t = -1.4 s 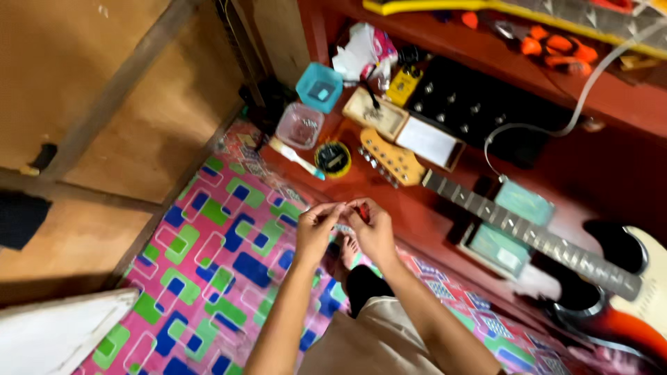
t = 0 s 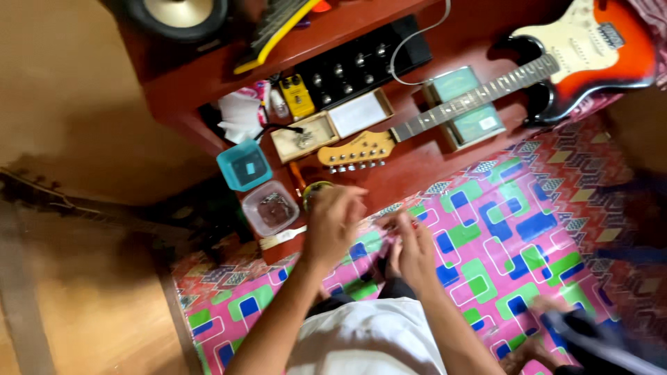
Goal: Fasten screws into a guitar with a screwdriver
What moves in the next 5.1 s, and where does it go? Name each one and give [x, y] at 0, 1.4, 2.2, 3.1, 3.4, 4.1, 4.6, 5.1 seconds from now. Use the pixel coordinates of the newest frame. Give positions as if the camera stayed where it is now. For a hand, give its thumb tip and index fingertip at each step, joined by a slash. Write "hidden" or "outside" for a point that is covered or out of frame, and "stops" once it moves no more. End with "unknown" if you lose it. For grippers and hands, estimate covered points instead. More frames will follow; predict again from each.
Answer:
sunburst electric guitar: [563, 60] [563, 60] [563, 60] [563, 60] [563, 60] [572, 56] [548, 72] [560, 76]
red-handled screwdriver: [409, 223] outside outside outside outside outside hidden hidden
left hand: [360, 200]/[367, 190] [604, 20]/[603, 17] outside [578, 2]/outside outside [587, 58]/[574, 26] [530, 106]/[522, 67] [528, 114]/[532, 73]
right hand: [402, 215]/[378, 222] outside outside outside outside outside [644, 28]/[644, 35] [651, 26]/[650, 29]

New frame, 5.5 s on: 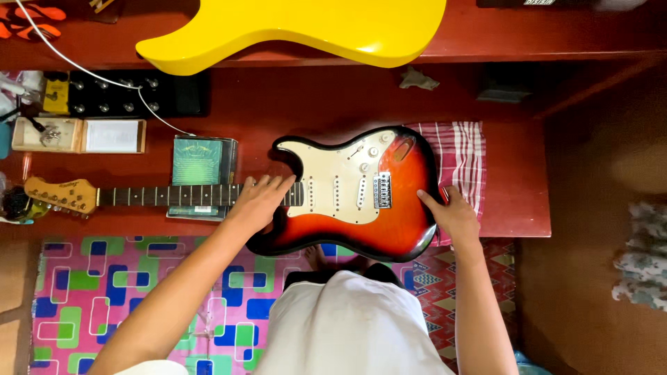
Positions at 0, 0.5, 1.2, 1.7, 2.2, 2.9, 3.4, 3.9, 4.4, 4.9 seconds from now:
red-handled screwdriver: hidden [432, 118] [416, 119] [416, 120] [417, 119] [420, 117] [412, 117] [416, 117] [420, 120] [422, 119]
left hand: [264, 210]/[291, 178] [386, 138]/[394, 127] [394, 138]/[398, 136] [393, 138]/[399, 135] [394, 138]/[399, 135] [394, 136]/[398, 134] [390, 131]/[397, 128] [426, 113]/[437, 104] [426, 115]/[432, 108] [426, 115]/[431, 109]
right hand: [419, 192]/[443, 195] [441, 107]/[434, 112] [418, 107]/[413, 117] [417, 108]/[413, 118] [418, 109]/[414, 117] [421, 107]/[415, 116] [408, 111]/[406, 119] [419, 119]/[412, 119] [420, 118]/[427, 122] [420, 116]/[427, 114]

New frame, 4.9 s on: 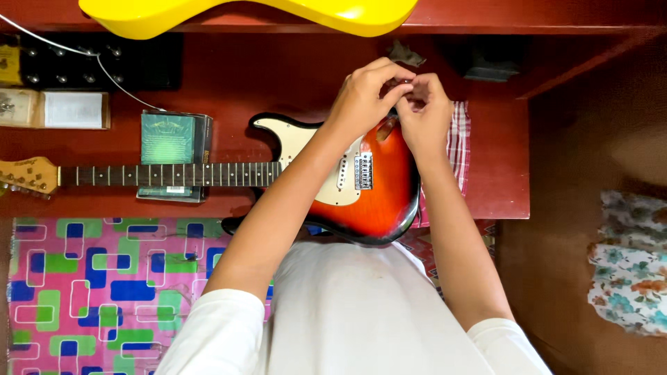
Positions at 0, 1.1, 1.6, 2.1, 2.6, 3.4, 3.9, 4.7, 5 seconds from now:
red-handled screwdriver: [403, 92] [392, 90] [401, 88] [398, 89] [400, 86] [398, 86] stops
left hand: [407, 87]/[412, 81] [399, 89]/[401, 78] [400, 83]/[411, 71] [399, 86]/[411, 73] [404, 89]/[409, 70] [401, 86]/[402, 62] [398, 77]/[400, 56] [397, 83]/[402, 63] [397, 84]/[402, 64]
right hand: [401, 89]/[409, 87] [391, 95]/[398, 81] [394, 90]/[402, 80] [393, 89]/[401, 83] [392, 89]/[400, 84] [398, 83]/[401, 74] [393, 78]/[394, 68] stops

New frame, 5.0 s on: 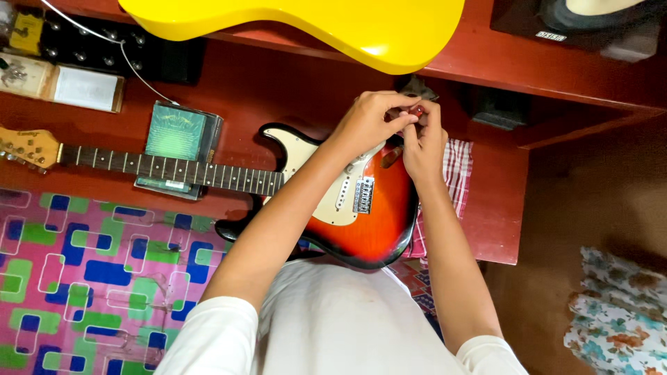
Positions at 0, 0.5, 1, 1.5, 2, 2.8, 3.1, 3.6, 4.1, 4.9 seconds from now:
left hand: [412, 119]/[420, 102] [413, 120]/[420, 103] [413, 119]/[421, 101] [412, 120]/[419, 102] [408, 121]/[418, 99] [381, 141]/[386, 139] [380, 140]/[387, 139] [383, 140]/[387, 139] [413, 131]/[417, 109] [420, 120]/[421, 101]
right hand: [408, 113]/[413, 107] [409, 113]/[413, 108] [408, 112]/[412, 106] [408, 114]/[411, 109] [408, 112]/[412, 107] [406, 117]/[412, 113] [405, 113]/[411, 109] [407, 109]/[413, 105] [401, 124]/[403, 117] [406, 130]/[408, 112]

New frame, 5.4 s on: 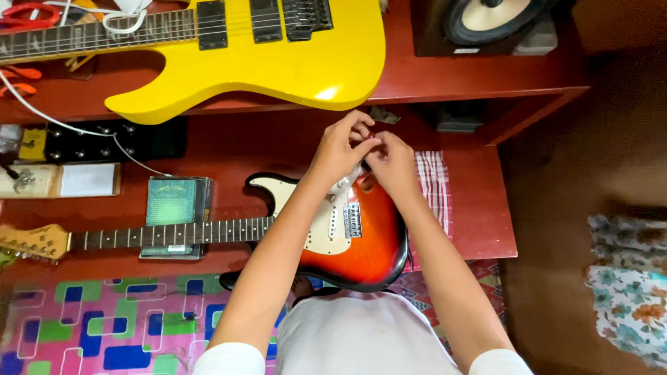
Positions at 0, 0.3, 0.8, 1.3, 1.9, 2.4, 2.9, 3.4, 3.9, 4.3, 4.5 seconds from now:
red-handled screwdriver: [369, 144] [369, 146] [365, 148] [317, 154] [71, 302] outside outside outside outside [111, 305] [143, 284]
small metal screw: hidden hidden hidden hidden hidden hidden hidden hidden outside [111, 315] [139, 292]
left hand: [375, 144]/[375, 122] [373, 144]/[379, 134] [371, 146]/[370, 140] [326, 155]/[325, 139] [69, 298]/[82, 289] outside outside outside outside [126, 310]/[130, 304] [159, 286]/[163, 281]
right hand: [369, 150]/[371, 144] [364, 150]/[367, 147] [364, 152]/[362, 151] [321, 158]/[329, 159] [67, 333]/[77, 324] outside outside outside outside [106, 316]/[125, 325] [141, 294]/[152, 300]

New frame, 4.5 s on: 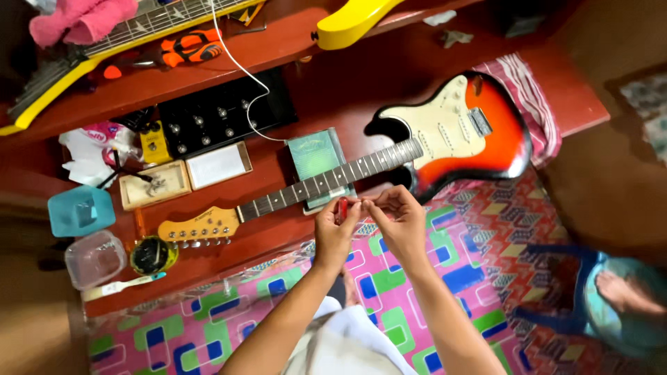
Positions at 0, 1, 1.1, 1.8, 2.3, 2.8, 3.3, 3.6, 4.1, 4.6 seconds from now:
red-handled screwdriver: [342, 209] [447, 167] [448, 168] [448, 167] [446, 167] [502, 122] [551, 105] [532, 112] [528, 115] [526, 114]
small metal screw: [364, 201] [484, 137] [485, 138] [484, 137] [488, 136] [488, 136] [488, 135] [488, 136] stops
left hand: [360, 205]/[360, 201] [458, 159]/[457, 164] [460, 159]/[460, 162] [458, 161]/[460, 162] [456, 161]/[459, 161] [516, 117]/[514, 113] [491, 146]/[488, 136] [487, 141]/[488, 139] stops
right hand: [366, 202]/[380, 202] [486, 142]/[497, 132] [488, 143]/[495, 134] [483, 141]/[498, 135] [490, 140]/[496, 135] [511, 148]/[507, 136] [551, 95]/[536, 110] [534, 101]/[523, 116] [531, 104]/[522, 119] [523, 104]/[516, 121]

